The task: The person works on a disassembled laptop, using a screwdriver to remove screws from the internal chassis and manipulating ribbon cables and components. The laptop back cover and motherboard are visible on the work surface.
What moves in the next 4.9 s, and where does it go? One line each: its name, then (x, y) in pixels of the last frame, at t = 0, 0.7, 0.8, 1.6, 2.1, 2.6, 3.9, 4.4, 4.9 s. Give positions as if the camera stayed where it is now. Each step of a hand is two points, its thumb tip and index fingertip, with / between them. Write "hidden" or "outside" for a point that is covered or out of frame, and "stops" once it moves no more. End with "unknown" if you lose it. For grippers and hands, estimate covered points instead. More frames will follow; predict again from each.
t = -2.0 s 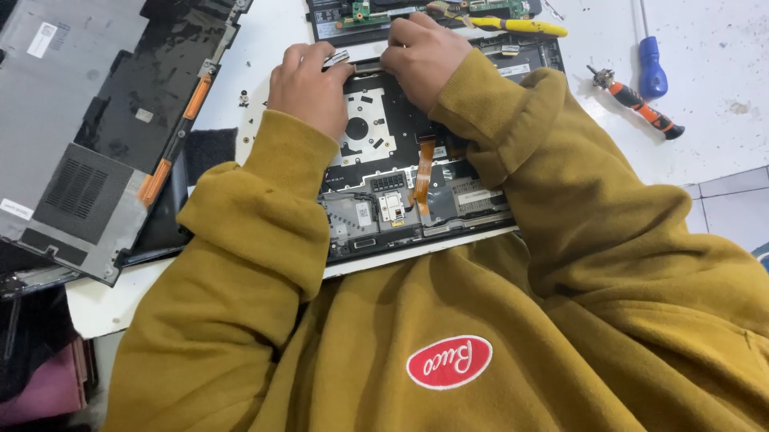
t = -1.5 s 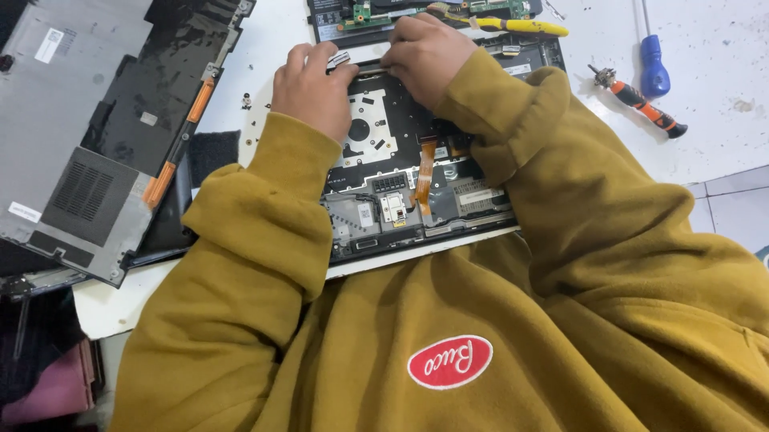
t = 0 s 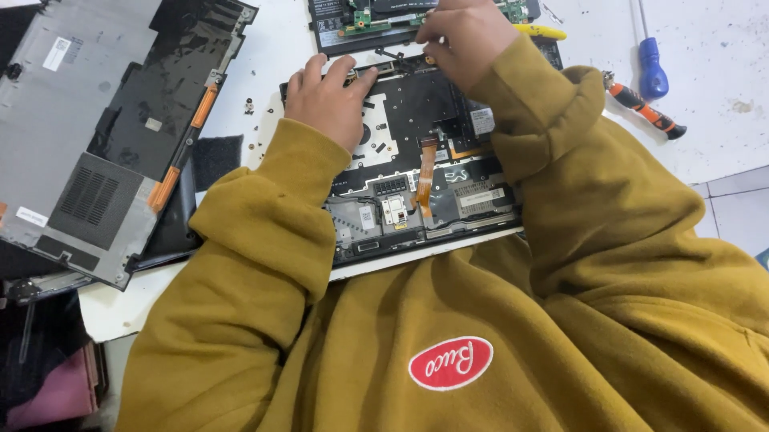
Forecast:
left hand: (345, 107)/(372, 72) (349, 107)/(374, 72) (350, 111)/(372, 72) (347, 108)/(371, 72) (342, 100)/(372, 71) (356, 91)/(371, 69) (361, 68)/(366, 72) (356, 59)/(361, 70) (359, 61)/(362, 69)
right hand: (425, 41)/(423, 43) (442, 38)/(401, 30) (444, 43)/(380, 28) (451, 48)/(422, 44) (399, 61)/(395, 54) (391, 59)/(394, 63) (404, 68)/(406, 76) (404, 56)/(410, 59) (408, 46)/(411, 51)

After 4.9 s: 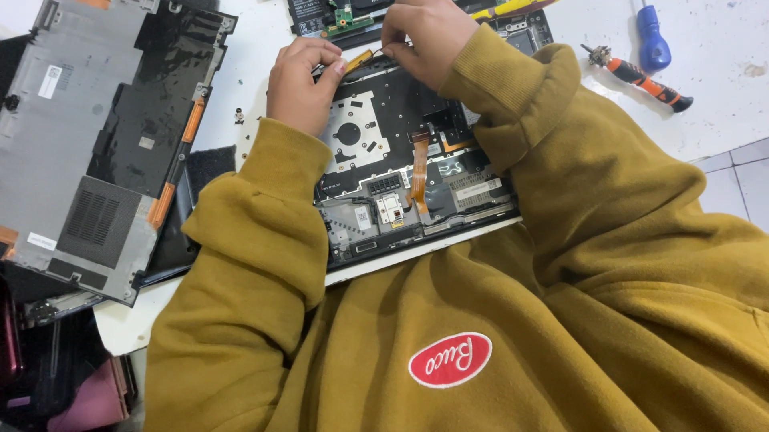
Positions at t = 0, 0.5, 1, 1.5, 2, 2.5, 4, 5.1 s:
gold antenna strip with wire: (357, 61) (362, 64) (363, 69) (362, 69) (358, 70) (348, 73) (337, 76) (339, 75)
left hand: (340, 60)/(345, 69) (343, 64)/(346, 69) (346, 71)/(347, 72) (338, 73)/(346, 72) (329, 79)/(348, 69) (300, 71)/(322, 70) (302, 78)/(331, 75) (307, 78)/(324, 64)
right hand: (389, 41)/(392, 45) (404, 45)/(404, 51) (391, 51)/(378, 54) (390, 62)/(378, 62) (382, 57)/(386, 64) (381, 55)/(378, 63) (349, 67)/(352, 68) (367, 60)/(359, 68)

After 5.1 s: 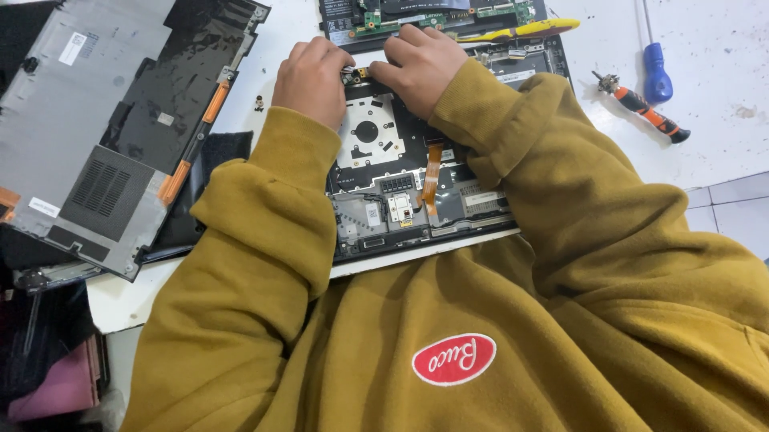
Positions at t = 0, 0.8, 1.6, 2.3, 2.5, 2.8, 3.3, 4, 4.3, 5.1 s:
gold antenna strip with wire: (364, 74) (363, 75) (378, 74) (385, 72) stops
left hand: (332, 74)/(351, 63) (349, 75)/(354, 82) (336, 88)/(354, 79) (337, 96)/(367, 77) (342, 100)/(370, 74) (334, 99)/(367, 75) (335, 97)/(367, 74) (339, 102)/(367, 74) (341, 97)/(366, 75) (337, 106)/(366, 73)
right hand: (394, 63)/(385, 69) (386, 66)/(380, 73) (417, 60)/(402, 63) (466, 3)/(452, 5) outside (467, 44)/(477, 44) (476, 30)/(477, 46) (458, 27)/(447, 27) (448, 26)/(435, 23) (531, 7)/outside

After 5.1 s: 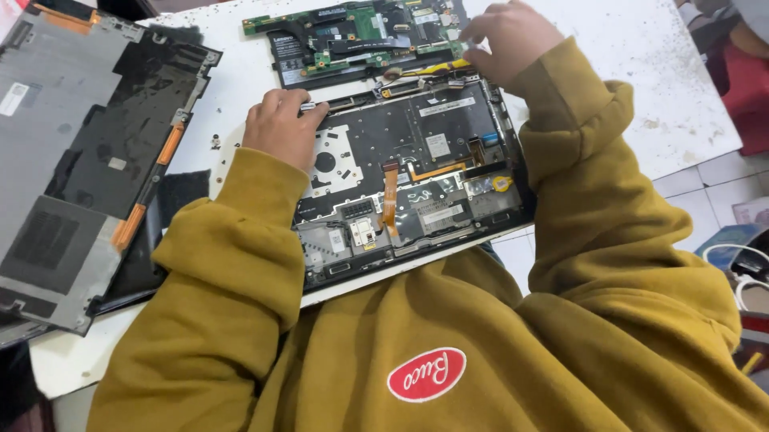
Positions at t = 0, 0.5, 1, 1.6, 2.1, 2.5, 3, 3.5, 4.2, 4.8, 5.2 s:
yellow toothbrush: (442, 67) (445, 70) (390, 171) (428, 177) (508, 134) (527, 135) (535, 139) (554, 144) (554, 110) (552, 98) (554, 94)
left hand: (298, 140)/(323, 109) (302, 140)/(324, 110) (306, 142)/(327, 109) (308, 142)/(327, 108) (305, 143)/(325, 111) (281, 133)/(269, 89) (252, 134)/(223, 121) (259, 125)/(239, 114) (236, 110)/(217, 96) stops
right hand: (465, 47)/(462, 39) (482, 68)/(471, 64) (464, 181)/(423, 154) (487, 200)/(453, 164) (526, 171)/(519, 133) (542, 155)/(539, 128) (545, 155)/(545, 125) (563, 167)/(567, 134) (542, 135)/(543, 102) (537, 129)/(537, 97) (537, 129)/(535, 96)

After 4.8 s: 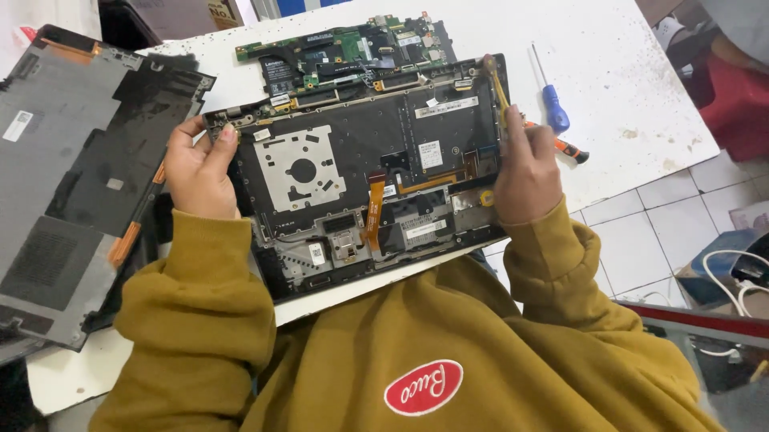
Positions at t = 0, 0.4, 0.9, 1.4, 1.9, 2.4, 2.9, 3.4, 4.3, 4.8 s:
yellow toothbrush: (503, 103) (505, 100) (486, 99) (471, 103) (473, 104) (479, 77) (483, 71) stops
right hand: (517, 138)/(514, 107) (517, 138)/(511, 107) (508, 130)/(498, 99) (495, 132)/(485, 104) (501, 136)/(483, 107) (508, 81)/(493, 73) (506, 70)/(494, 69) (508, 76)/(493, 73) (512, 69)/(494, 70) (508, 74)/(494, 74)

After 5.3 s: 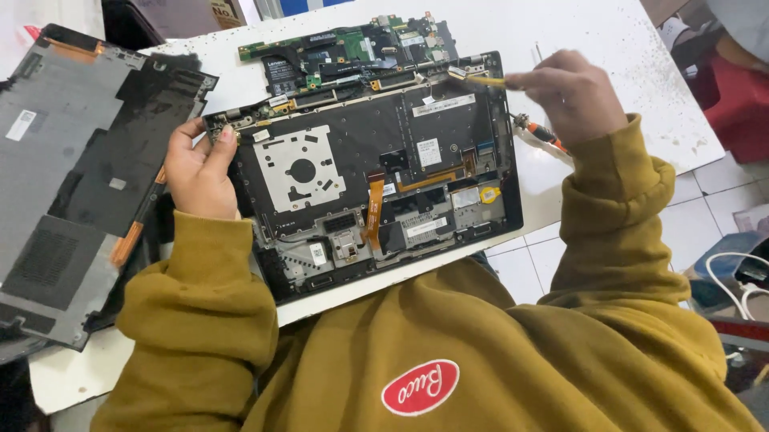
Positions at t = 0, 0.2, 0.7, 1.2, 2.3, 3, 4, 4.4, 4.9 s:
open black laptop chassis: (369, 174) (368, 173) (368, 174) (367, 181) (381, 183) stops
yellow toothbrush: (496, 82) (504, 81) (528, 101) (585, 75) (527, 83) (518, 82) stops
orange and black screwdriver: (547, 137) (547, 137) (547, 137) (547, 137) (547, 137) (557, 135) (435, 162) (445, 148) (462, 154)
left hand: (226, 131)/(208, 121) (227, 131)/(209, 122) (233, 132)/(220, 126) (247, 136)/(226, 127) (264, 143)/(254, 129) (263, 135)/(256, 123) (317, 152)/(320, 139) (322, 160)/(332, 142) (313, 153)/(316, 138)
right hand: (526, 86)/(509, 84) (530, 88)/(514, 84) (556, 115)/(540, 97) (594, 94)/(589, 76) (543, 90)/(539, 89) (545, 130)/(548, 118) (465, 167)/(463, 151) (508, 147)/(483, 134) (496, 114)/(503, 91)

